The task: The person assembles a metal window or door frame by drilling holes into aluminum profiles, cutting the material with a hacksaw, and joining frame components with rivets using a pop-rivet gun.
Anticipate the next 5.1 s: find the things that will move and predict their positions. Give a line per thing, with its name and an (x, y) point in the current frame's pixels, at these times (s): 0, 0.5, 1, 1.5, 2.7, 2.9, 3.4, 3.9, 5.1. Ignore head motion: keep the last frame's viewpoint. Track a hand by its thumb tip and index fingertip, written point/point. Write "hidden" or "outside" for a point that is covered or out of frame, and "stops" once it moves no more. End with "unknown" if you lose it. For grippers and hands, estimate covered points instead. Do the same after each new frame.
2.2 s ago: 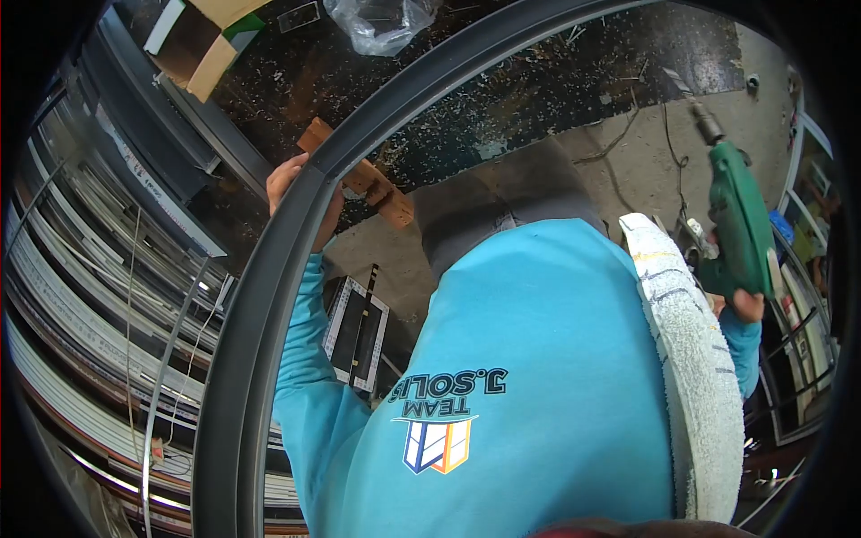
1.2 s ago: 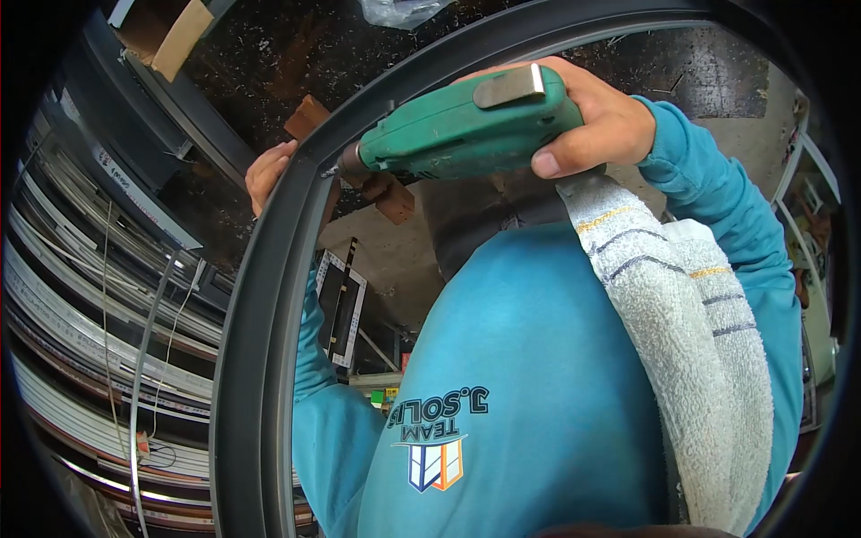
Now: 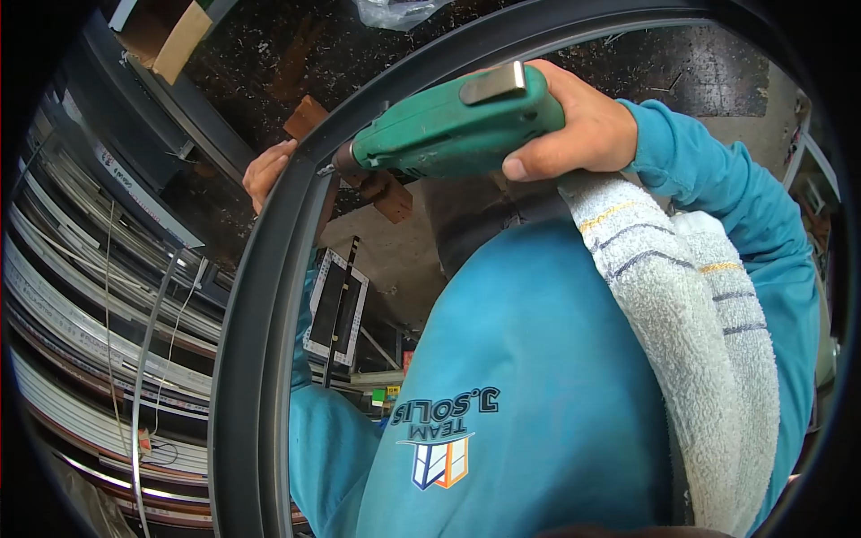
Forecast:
green electric drill: (455, 128) (437, 122) (761, 222) (730, 70) (720, 74) stops
dark gray aluminum frame: (304, 161) (304, 162) (312, 157) (311, 160) (332, 175) (325, 138) (305, 120) (305, 130) (610, 16)
metal file with blue handle: hidden hidden hidden hidden hidden (491, 185) (382, 145) (381, 130) (568, 280)
left hand: (336, 161)/(287, 156) (331, 160)/(285, 154) (328, 163)/(285, 151) (319, 167)/(288, 154) (569, 130)/(556, 93) (581, 59)/(539, 18) (591, 44)/outside (600, 57)/outside (569, 29)/outside
right hand: (507, 173)/(455, 126) (506, 168)/(435, 113) (768, 278)/(761, 202) (707, 79)/(761, 80) outside (645, 181)/(627, 151) (459, 108)/(451, 83) (453, 99)/(446, 68) (646, 261)/(638, 232)

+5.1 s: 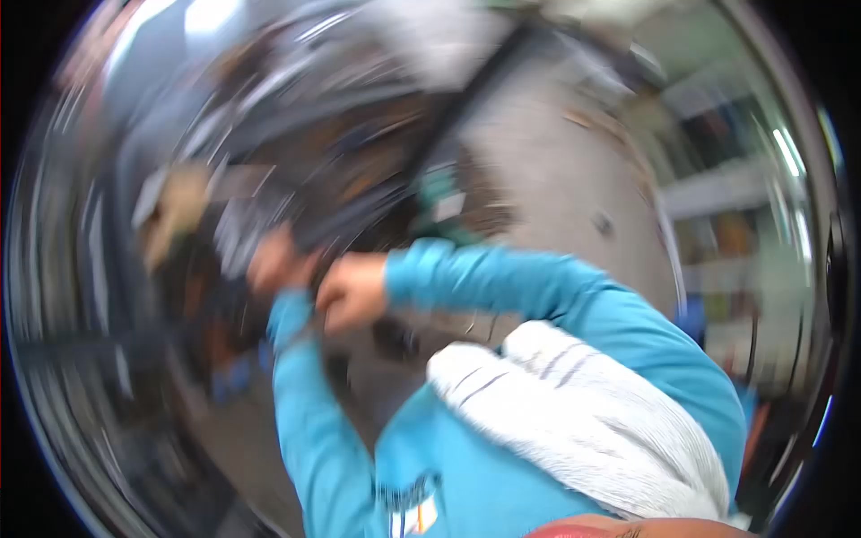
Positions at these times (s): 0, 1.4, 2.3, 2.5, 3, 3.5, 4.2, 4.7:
metal file with blue handle: (285, 342) (470, 466) (377, 496) (362, 506) (390, 536) (378, 537) outside outside
left hand: (316, 243)/(284, 229) (457, 332)/(456, 309) (324, 406)/(324, 385) (311, 421)/(313, 403) (335, 437)/(337, 422) (356, 469)/(358, 456) (356, 459)/(356, 446) (348, 454)/(347, 439)
right hand: (338, 323)/(333, 313) (459, 476)/(453, 483) (365, 504)/(359, 504) (352, 510)/(345, 513) (376, 536)/outside outside/(364, 535) outside (370, 537)/outside

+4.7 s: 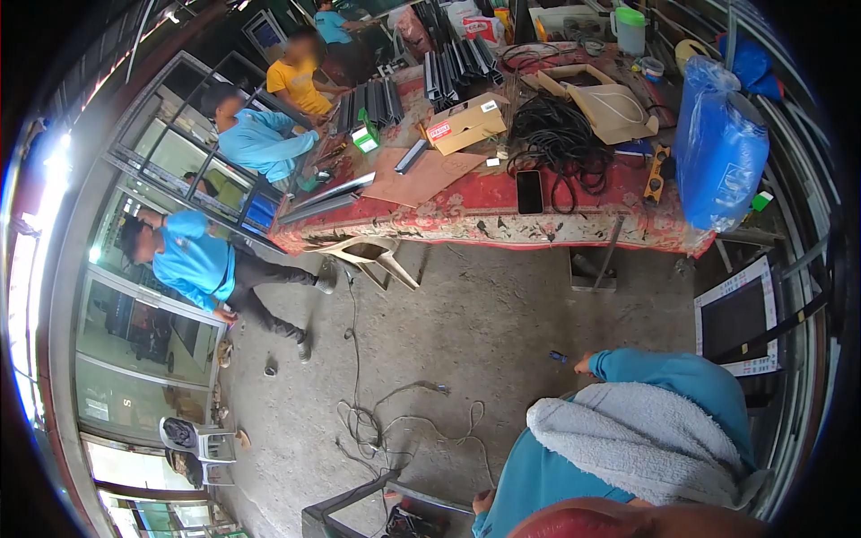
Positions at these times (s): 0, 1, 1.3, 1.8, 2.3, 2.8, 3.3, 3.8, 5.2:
metal file with blue handle: (570, 360) (574, 361) (573, 362) (515, 397) (434, 435) outside outside outside hidden
left hand: (496, 485)/(490, 489) (499, 479)/(492, 484) (497, 479)/(492, 482) (502, 501)/(493, 508) outside outside outside outside outside
right hand: (573, 373)/(583, 372) (576, 373)/(586, 373) (576, 374)/(584, 374) (571, 377)/(578, 373) (459, 459)/(460, 459) outside outside outside outside

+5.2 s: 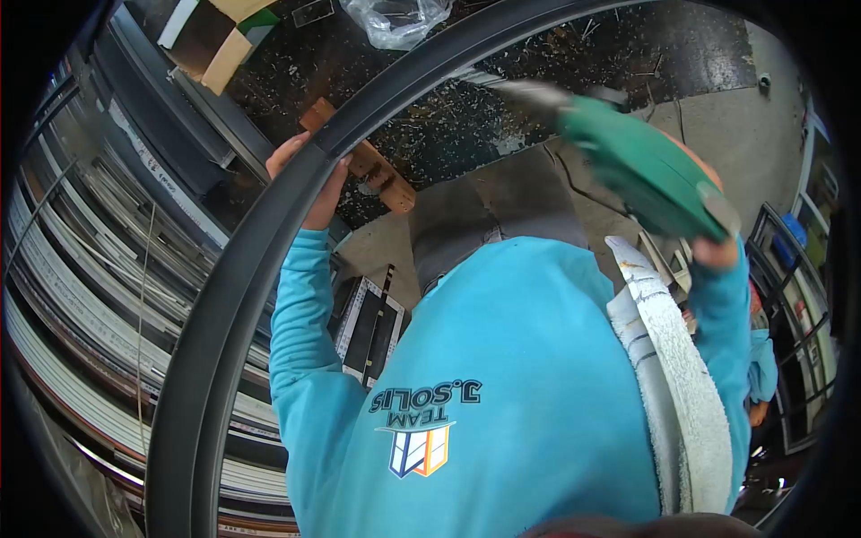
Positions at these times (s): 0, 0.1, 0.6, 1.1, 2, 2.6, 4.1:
green electric drill: (635, 164) (533, 132) (409, 90) (395, 65) (392, 71) (401, 72) (529, 91)
dark gray aluminum frame: (330, 143) (327, 144) (311, 154) (310, 155) (310, 152) (314, 159) (335, 135)
left hand: (348, 156)/(302, 137) (347, 157)/(302, 138) (349, 156)/(299, 142) (349, 154)/(302, 141) (352, 156)/(300, 142) (330, 173)/(299, 145) (332, 167)/(304, 130)
right hand: (692, 249)/(654, 140) (630, 190)/(550, 111) (478, 123)/(431, 90) (452, 88)/(431, 92) (458, 108)/(408, 83) (464, 113)/(424, 95) (592, 145)/(520, 101)

